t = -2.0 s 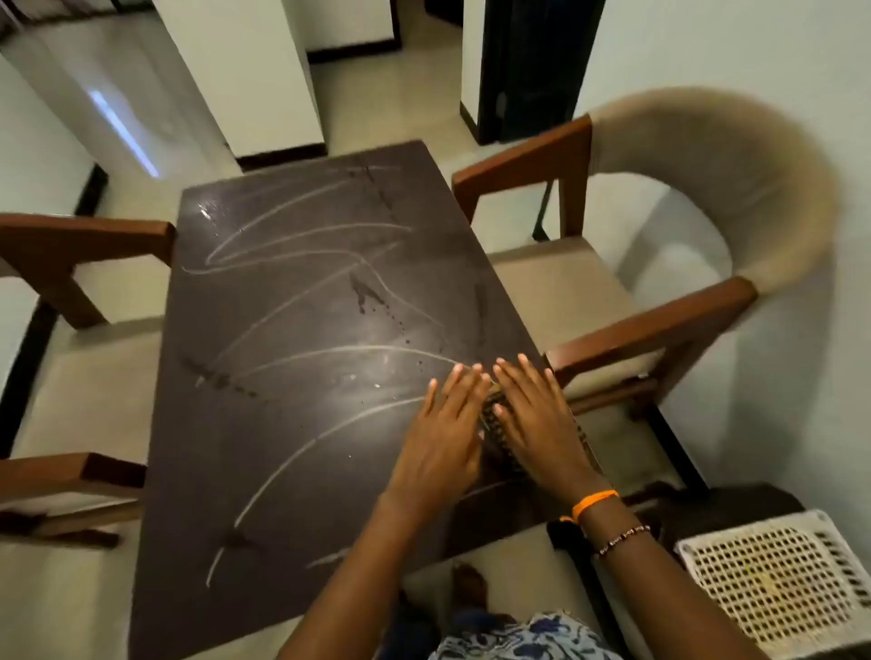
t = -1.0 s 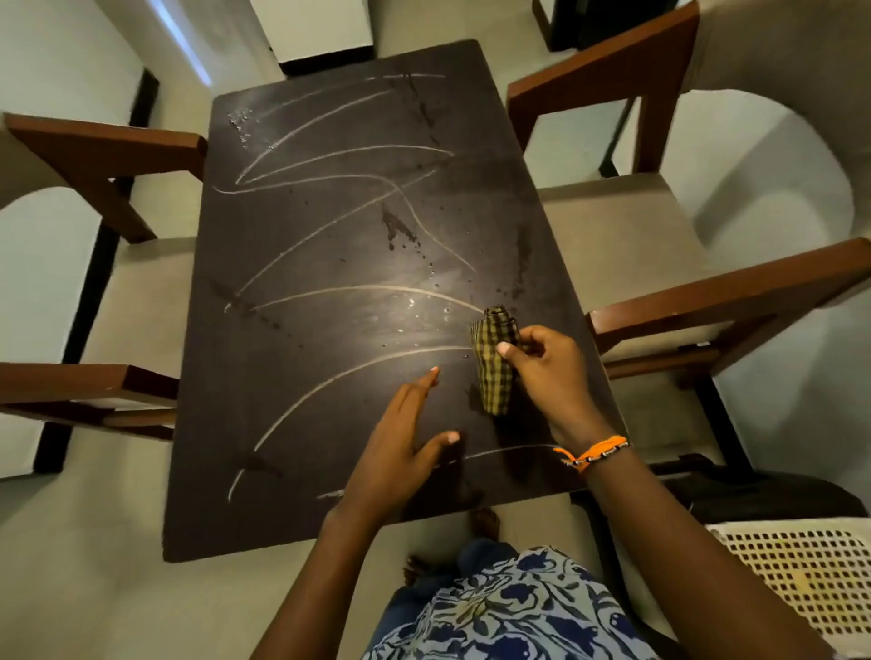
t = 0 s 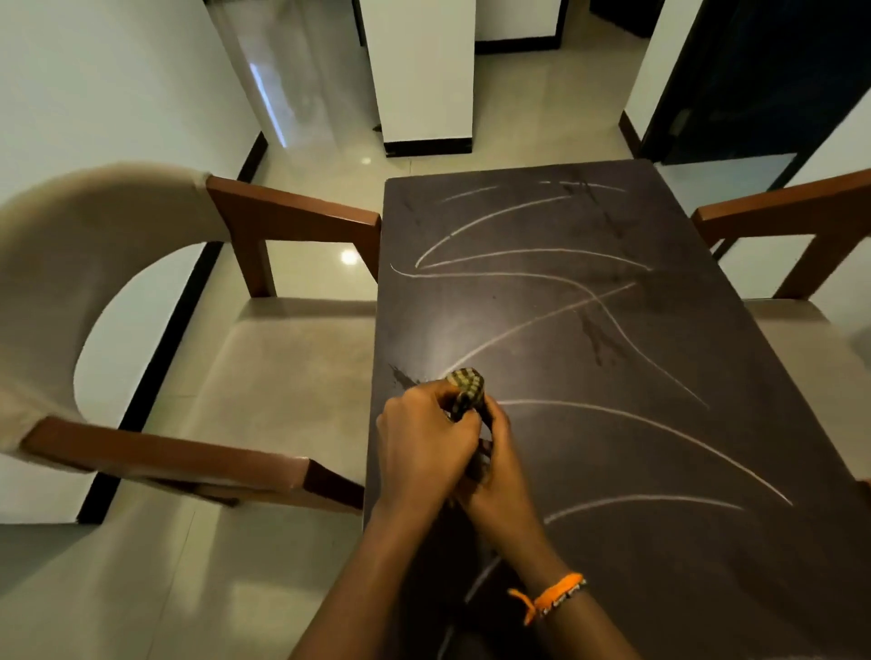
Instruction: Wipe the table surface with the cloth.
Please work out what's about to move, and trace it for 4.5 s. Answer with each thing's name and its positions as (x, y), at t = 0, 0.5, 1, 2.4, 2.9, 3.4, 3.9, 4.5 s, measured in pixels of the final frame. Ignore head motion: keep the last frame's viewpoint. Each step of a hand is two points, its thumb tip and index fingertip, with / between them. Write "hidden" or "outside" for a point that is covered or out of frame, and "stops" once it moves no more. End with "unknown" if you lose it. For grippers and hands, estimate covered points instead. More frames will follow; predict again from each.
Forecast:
checkered olive and black cloth: (468, 406) (487, 244) (429, 224) (422, 188) (464, 175) (417, 205) (407, 224) (478, 219)
left hand: (472, 405)/(471, 389) (435, 281)/(418, 251) (395, 266)/(388, 255) (406, 262)/(393, 246) (408, 259)/(394, 241) (413, 258)/(392, 231) (403, 276)/(369, 233) (404, 275)/(379, 242)
right hand: (427, 457)/(465, 388) (489, 250)/(502, 230) (391, 231)/(399, 205) (402, 192)/(408, 178) (449, 174)/(458, 163) (407, 218)/(396, 200) (389, 239)/(381, 220) (463, 225)/(467, 203)

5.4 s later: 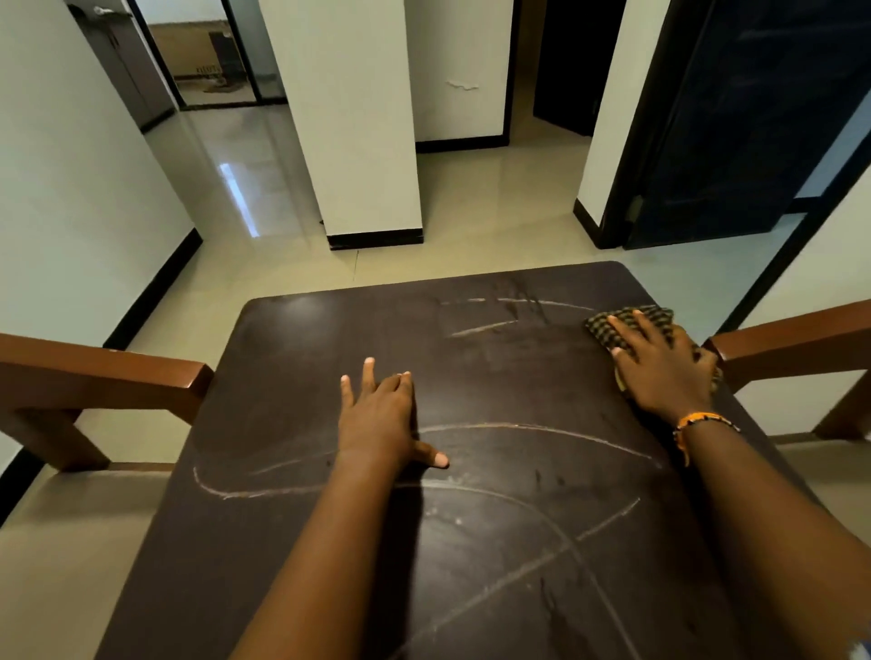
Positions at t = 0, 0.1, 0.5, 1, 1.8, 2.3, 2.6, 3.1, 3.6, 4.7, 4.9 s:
checkered olive and black cloth: (646, 344) (651, 344) (439, 335) (572, 296) (638, 285) (465, 349) (661, 347) (540, 406) (553, 416) (435, 448) (603, 449)
left hand: (452, 452)/(406, 361) (450, 453)/(409, 366) (448, 450)/(412, 363) (450, 452)/(412, 362) (449, 448)/(410, 361) (465, 457)/(420, 372) (462, 521)/(432, 401) (473, 512)/(454, 415) (470, 525)/(459, 431) (257, 623)/(235, 509) (256, 622)/(233, 513)
right hand: (615, 345)/(614, 312) (617, 342)/(622, 310) (416, 348)/(402, 319) (535, 300)/(540, 271) (619, 285)/(627, 259) (440, 379)/(426, 341) (633, 356)/(637, 321) (533, 431)/(510, 386) (516, 444)/(511, 391) (420, 484)/(407, 428) (568, 465)/(577, 414)

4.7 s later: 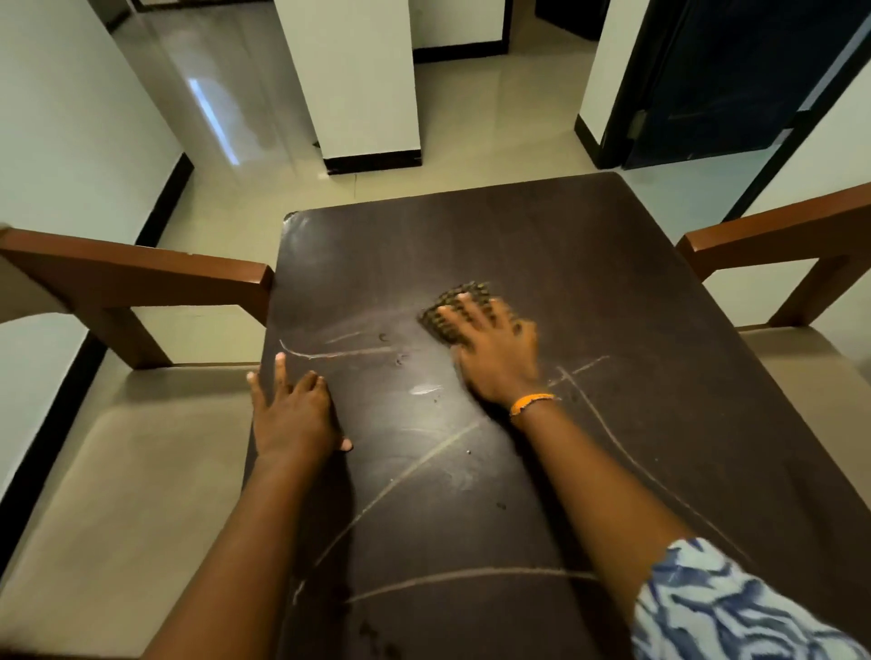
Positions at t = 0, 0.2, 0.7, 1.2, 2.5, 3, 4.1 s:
checkered olive and black cloth: (467, 318) (595, 315) (322, 353) (494, 289) (284, 350) (445, 351) (402, 367)
left hand: (354, 427)/(325, 361) (352, 429)/(322, 364) (299, 438)/(257, 385) (299, 434)/(264, 391) (279, 491)/(249, 429) (313, 507)/(256, 430) (309, 517)/(251, 431)
right hand: (457, 344)/(444, 305) (567, 328)/(576, 292) (296, 378)/(284, 341) (461, 296)/(472, 264) (254, 376)/(252, 338) (427, 374)/(426, 334) (369, 390)/(378, 344)

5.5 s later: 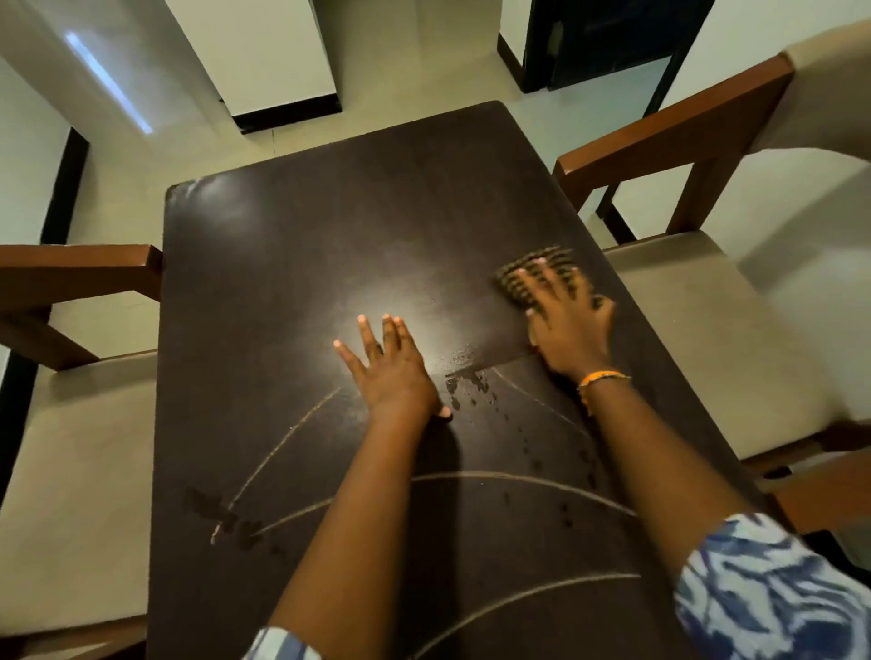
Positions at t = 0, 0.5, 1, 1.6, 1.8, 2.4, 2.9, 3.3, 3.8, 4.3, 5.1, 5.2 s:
checkered olive and black cloth: (547, 286) (425, 283) (554, 223) (580, 262) (586, 276) (629, 307) (461, 392) (627, 341) (557, 381) (387, 427) (252, 431) (240, 434)
left hand: (449, 409)/(390, 313) (452, 404)/(391, 319) (450, 404)/(390, 324) (440, 435)/(394, 352) (440, 434)/(395, 351) (442, 428)/(394, 349) (437, 454)/(381, 371) (447, 486)/(396, 385) (444, 484)/(396, 385) (372, 511)/(316, 439) (282, 571)/(192, 497) (258, 575)/(171, 505)
right hand: (531, 311)/(524, 269) (413, 310)/(393, 272) (532, 241)/(530, 206) (563, 285)/(557, 244) (556, 295)/(562, 253) (607, 330)/(606, 287) (456, 441)/(431, 395) (592, 370)/(600, 326) (553, 425)/(535, 376) (364, 482)/(351, 430) (236, 479)/(219, 430) (233, 472)/(206, 432)

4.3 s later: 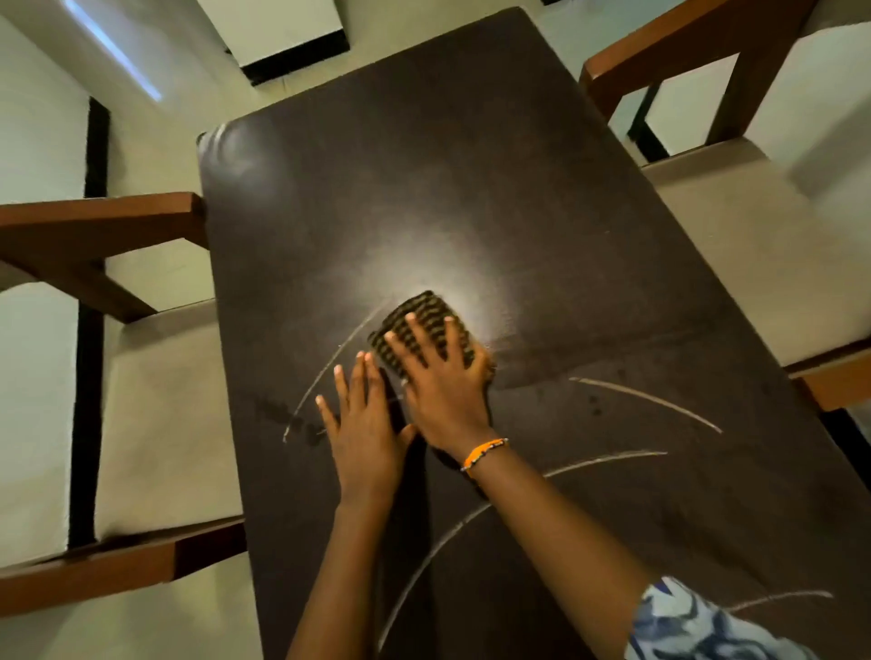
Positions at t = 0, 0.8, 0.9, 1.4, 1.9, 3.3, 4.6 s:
checkered olive and black cloth: (426, 340) (306, 350) (296, 353) (406, 290) (413, 276) (225, 296) (456, 295)
left hand: (418, 411)/(364, 350) (345, 461)/(263, 404) (325, 465)/(247, 411) (293, 463)/(227, 409) (279, 455)/(241, 402) (269, 452)/(226, 394) (309, 527)/(231, 440)
right hand: (409, 387)/(394, 345) (297, 391)/(277, 350) (294, 385)/(267, 352) (381, 321)/(383, 274) (406, 306)/(396, 264) (212, 328)/(197, 292) (441, 321)/(444, 276)

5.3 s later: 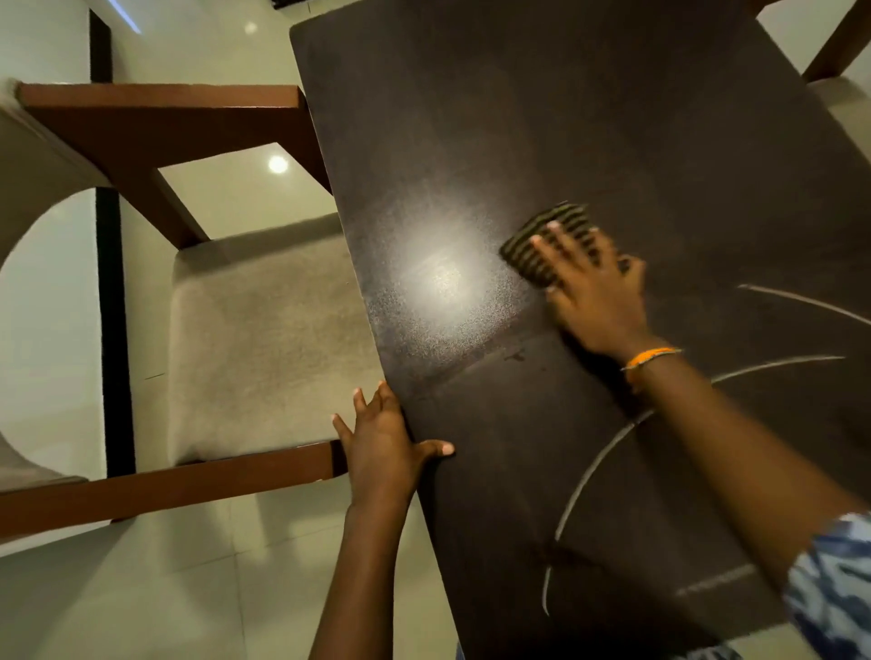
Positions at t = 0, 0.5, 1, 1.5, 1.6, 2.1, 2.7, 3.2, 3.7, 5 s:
checkered olive and black cloth: (559, 252) (410, 356) (637, 277) (372, 268) (365, 232) (616, 150) (492, 246) (737, 187) (863, 205) (704, 270)
left hand: (451, 431)/(393, 365) (432, 438)/(371, 384) (468, 454)/(395, 394) (444, 442)/(385, 387) (443, 443)/(383, 387) (487, 429)/(414, 359) (558, 413)/(484, 344) (619, 394)/(552, 312) (714, 345)/(649, 262) (727, 357)/(649, 289)
right hand: (552, 286)/(540, 237) (403, 408)/(381, 368) (602, 308)/(612, 258) (369, 296)/(343, 271) (359, 258)/(334, 228) (593, 178)/(601, 132) (496, 278)/(467, 251) (689, 223)/(701, 170) (833, 237)/(834, 187) (715, 316)/(671, 275)

